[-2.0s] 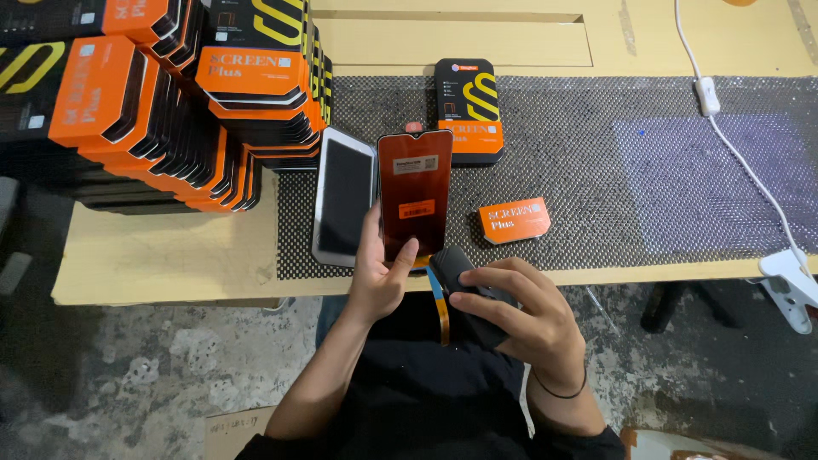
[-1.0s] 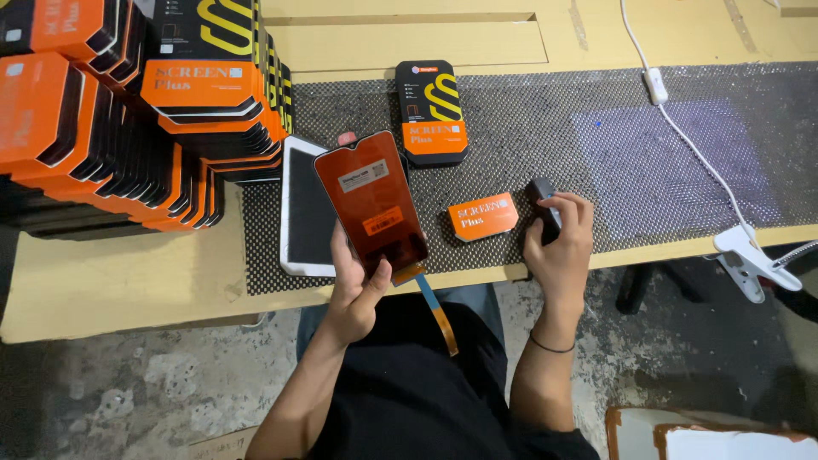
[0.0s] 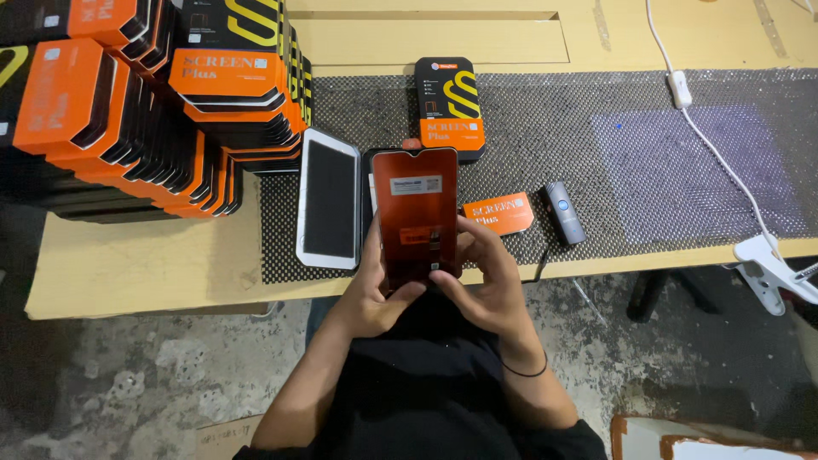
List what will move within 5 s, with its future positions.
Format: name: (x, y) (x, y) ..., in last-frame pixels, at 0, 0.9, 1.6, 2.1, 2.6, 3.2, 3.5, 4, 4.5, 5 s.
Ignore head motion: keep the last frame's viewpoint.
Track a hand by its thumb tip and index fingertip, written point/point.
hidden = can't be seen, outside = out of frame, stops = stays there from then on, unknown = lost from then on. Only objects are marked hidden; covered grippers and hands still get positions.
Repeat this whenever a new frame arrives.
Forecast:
phone LCD screen with orange back: (417, 220) (404, 211) (391, 211) (389, 209) hidden hidden hidden hidden hidden hidden
black and yellow hinged tin case: (362, 204) (362, 204) (364, 208) (378, 208) (396, 202) (401, 205) (403, 204) (406, 200) (388, 189) (394, 191)
orange Screen Plus sleeve: (498, 215) (498, 215) (498, 215) (498, 215) (514, 212) (510, 218) (511, 221) (500, 229) (444, 245) (435, 233)
left hand: (426, 288)/(385, 204) (370, 208)/(399, 188) (366, 224)/(343, 191) (366, 246)/(334, 219) (449, 274)/(428, 215) (436, 228)/(429, 189) (427, 208)/(369, 171) (390, 202)/(352, 161) (378, 200)/(341, 185) (393, 209)/(349, 187)
right hand: (435, 271)/(460, 212) (424, 189)/(438, 148) (398, 190)/(421, 161) (428, 195)/(446, 169) (485, 223)/(529, 201) (469, 234)/(512, 205) (470, 236)/(517, 204) (464, 258)/(515, 204) (414, 278)/(479, 210) (403, 270)/(466, 201)

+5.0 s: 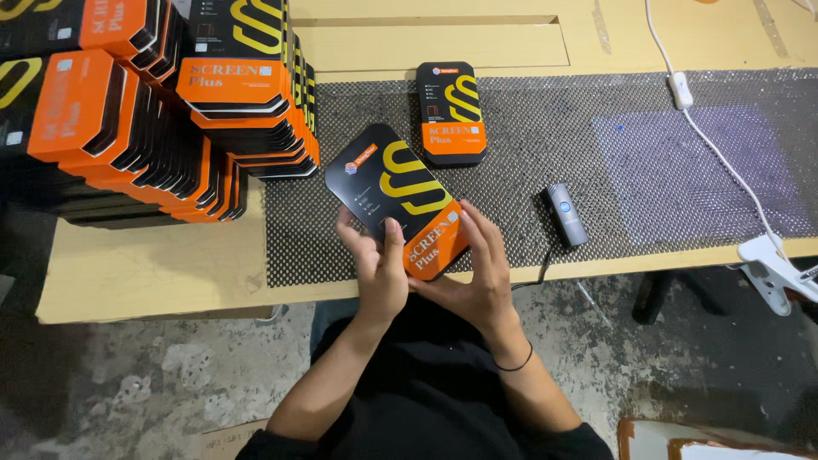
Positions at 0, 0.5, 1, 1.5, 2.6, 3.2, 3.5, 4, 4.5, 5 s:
black and yellow hinged tin case: (395, 199) (371, 192) (264, 34) (211, 21) (222, 29) stops
orange Screen Plus sleeve: (436, 241) (381, 251) (261, 82) (202, 62) (217, 57) stops
black and yellow hinged tin case: (451, 112) (451, 112) (451, 112) (451, 112) (449, 117) (441, 166) (436, 206) (426, 211) (412, 194) (397, 179)
orange Screen Plus sleeve: (454, 138) (454, 138) (454, 138) (454, 138) (456, 139) (444, 195) (445, 240) (443, 246) (440, 253) (448, 257)
left hand: (395, 216)/(350, 196) (318, 216)/(302, 174) (306, 225)/(332, 190) (310, 225)/(334, 196) (414, 242)/(413, 233) (406, 232)/(406, 227) (408, 232)/(407, 211) (406, 207)/(372, 180) (398, 194)/(368, 172) (375, 184)/(345, 162)
right hand: (405, 277)/(466, 209) (415, 239)/(409, 194) (301, 71)/(290, 54) (233, 61)/(254, 42) (431, 171)/(479, 124) (414, 211)/(471, 158) (411, 252)/(472, 198) (406, 264)/(469, 209) (405, 275)/(470, 220) (413, 280)/(473, 221)

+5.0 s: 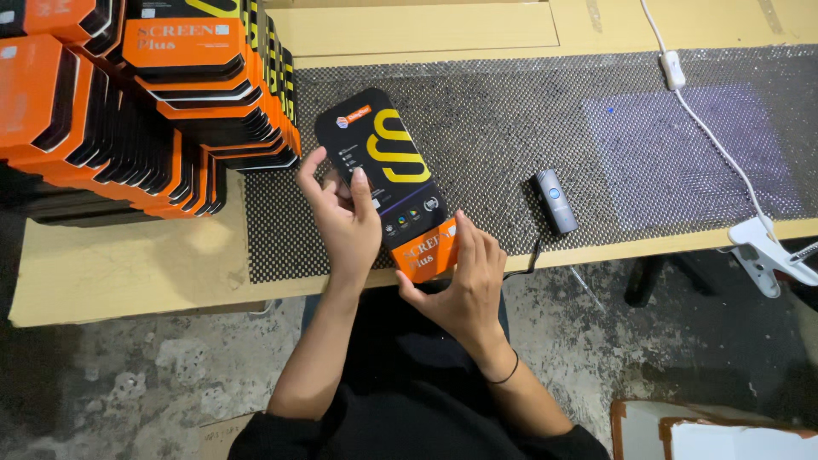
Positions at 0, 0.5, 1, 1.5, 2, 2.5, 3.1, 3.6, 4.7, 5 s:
black and yellow hinged tin case: (381, 169) (403, 203) (401, 203) (400, 204) (376, 208) (362, 214) stops
orange Screen Plus sleeve: (429, 252) (490, 204) (474, 187) (460, 189) (456, 196) stops
left hand: (357, 175)/(325, 153) (384, 186)/(362, 160) (453, 263)/(396, 213) (452, 257)/(399, 215) (314, 258)/(308, 234) (426, 268)/(379, 213) (400, 242)/(352, 193) (379, 193)/(391, 189) (381, 179)/(396, 175) (377, 150)/(378, 135)
right hand: (400, 273)/(459, 211) (469, 226)/(493, 177) (465, 244)/(446, 220) (460, 244)/(436, 229) (455, 237)/(440, 227) (394, 189)/(412, 151) (423, 201)/(423, 148) (436, 230)/(447, 172) (407, 275)/(413, 271) (399, 285)/(404, 282)

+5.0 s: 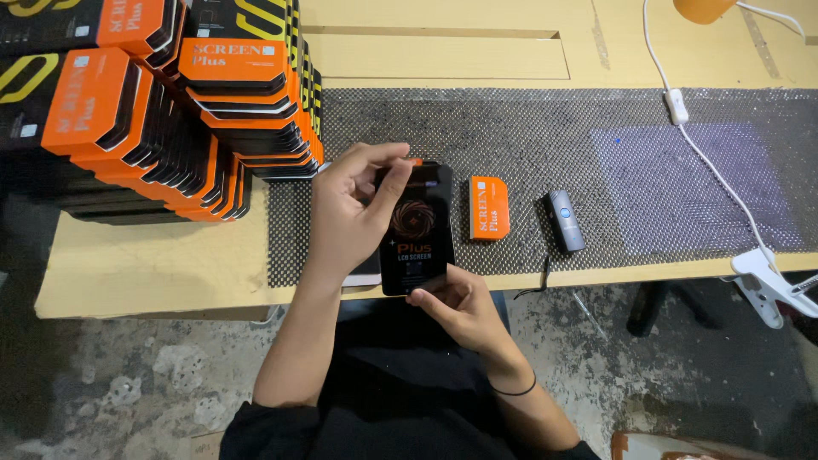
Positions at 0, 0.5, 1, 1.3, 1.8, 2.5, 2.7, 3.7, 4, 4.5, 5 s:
phone LCD screen with orange back: (417, 230) (417, 230) (426, 200) (429, 201) (426, 196) (429, 192) (433, 193) (429, 194) (428, 194) (427, 196) (424, 199)
clear printed protective film: (417, 227) (418, 228) (413, 233) (391, 240) (416, 290) (457, 299) (457, 299) (461, 306) (449, 296) (432, 267) (431, 268)
left hand: (409, 164)/(409, 150) (415, 174)/(406, 186) (363, 236)/(367, 238) (338, 232)/(343, 228) (400, 330)/(395, 318) (531, 377)/(536, 365) (531, 377)/(536, 365) (496, 382)/(504, 368) (466, 363)/(457, 361) (437, 315)/(445, 322) (441, 272)/(406, 219)
right hand: (414, 294)/(418, 292) (414, 284)/(417, 284) (432, 264)/(436, 246) (431, 267)/(438, 245) (428, 269)/(436, 248) (430, 261)/(430, 248) (432, 260)/(432, 252) (431, 258)/(433, 242) (438, 260)/(449, 236) (429, 261)/(430, 243) (431, 265)/(434, 244)

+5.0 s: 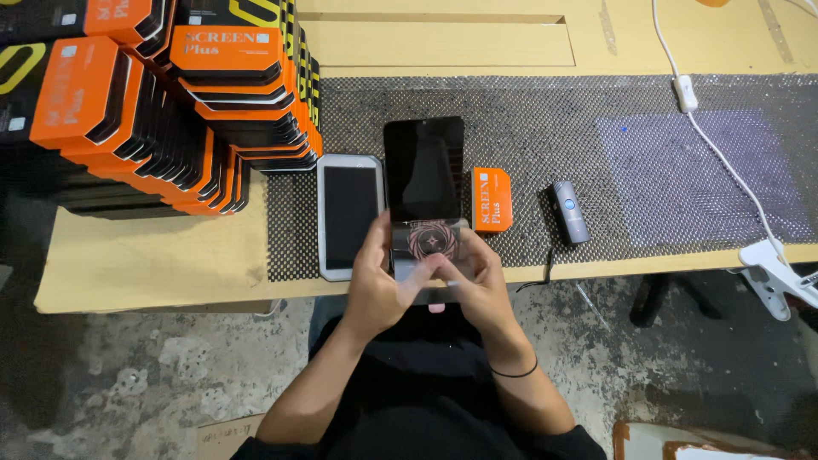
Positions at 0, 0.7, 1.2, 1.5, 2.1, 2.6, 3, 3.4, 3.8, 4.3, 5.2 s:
phone LCD screen with orange back: (424, 189) (403, 228) (402, 235) (434, 206) (442, 209) (413, 217) (444, 197) (409, 191) (408, 180) (411, 179) (417, 179)
clear printed protective film: (432, 259) (403, 226) (402, 233) (434, 205) (442, 206) (413, 216) (444, 195) hidden hidden hidden hidden
left hand: (442, 264)/(406, 209) (408, 205)/(403, 196) (359, 169)/(352, 237) (432, 249)/(412, 222) (398, 240)/(413, 257) (390, 209)/(395, 238) (420, 248)/(383, 188) (403, 237)/(403, 199) (421, 239)/(396, 173) (420, 244)/(391, 173) (417, 228)/(400, 170)
right hand: (432, 256)/(435, 234) (429, 292)/(423, 262) (422, 296)/(417, 269) (440, 271)/(440, 245) (437, 272)/(434, 252) (423, 281)/(419, 265) (440, 260)/(440, 241) (426, 264)/(439, 231) (449, 248)/(441, 235) (427, 262)/(435, 241) (410, 260)/(419, 255)

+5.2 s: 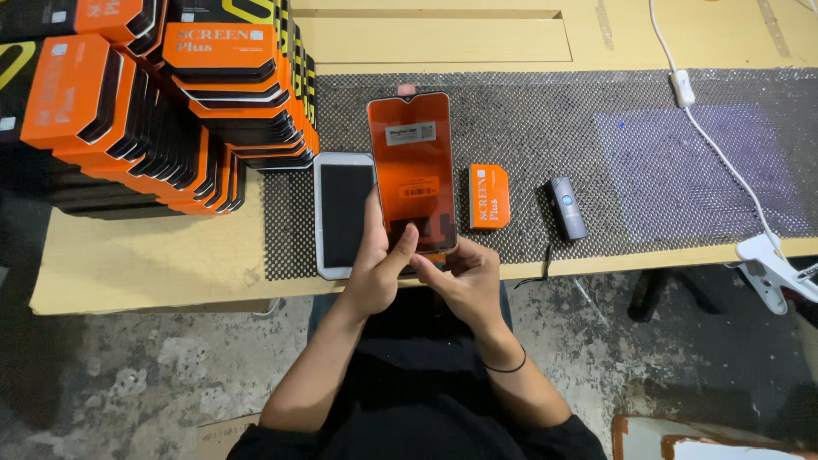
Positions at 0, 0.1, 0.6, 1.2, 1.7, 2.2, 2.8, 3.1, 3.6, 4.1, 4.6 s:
phone LCD screen with orange back: (414, 174) (413, 173) (385, 147) (375, 124) (383, 129) (383, 125) (426, 171) (433, 183) (428, 222) (427, 219) (461, 227)
left hand: (415, 223)/(397, 165) (417, 228)/(399, 170) (385, 206)/(362, 151) (376, 176)/(354, 121) (386, 179)/(371, 129) (386, 178)/(370, 127) (439, 264)/(411, 170) (444, 256)/(403, 169) (430, 296)/(402, 200) (427, 264)/(402, 187) (400, 280)/(426, 220)
right hand: (408, 255)/(417, 251) (405, 255)/(418, 248) (423, 276)/(423, 251) (426, 320)/(423, 309) (432, 331)/(431, 304) (429, 329)/(430, 303) (436, 311)/(445, 268) (475, 264)/(491, 209) (466, 287)/(438, 292) (462, 255)/(433, 257) (485, 250)/(558, 189)

